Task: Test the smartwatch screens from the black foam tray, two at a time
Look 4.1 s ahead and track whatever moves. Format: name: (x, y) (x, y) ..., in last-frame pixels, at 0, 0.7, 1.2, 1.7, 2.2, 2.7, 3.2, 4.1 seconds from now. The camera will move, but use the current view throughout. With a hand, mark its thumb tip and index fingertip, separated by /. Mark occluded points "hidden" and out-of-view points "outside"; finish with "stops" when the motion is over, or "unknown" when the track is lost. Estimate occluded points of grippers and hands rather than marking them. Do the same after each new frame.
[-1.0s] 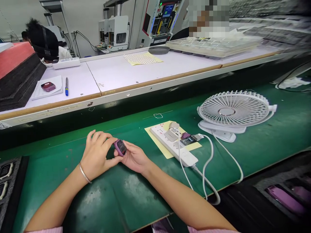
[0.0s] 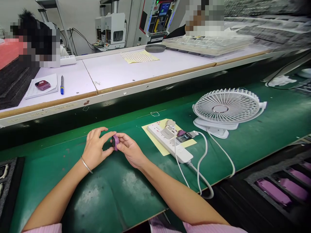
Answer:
purple smartwatch body: (115, 142) (116, 141) (116, 140) (121, 132) (121, 134) (122, 136) (121, 131) outside
left hand: (111, 145)/(115, 133) (113, 146)/(114, 133) (114, 146)/(113, 131) (123, 158)/(112, 138) (123, 159)/(115, 139) unknown
right hand: (116, 144)/(114, 136) (121, 139)/(111, 138) (122, 137)/(112, 135) (125, 131)/(120, 127) (120, 140)/(118, 128) (120, 139)/(119, 129) (121, 131)/(119, 124) outside

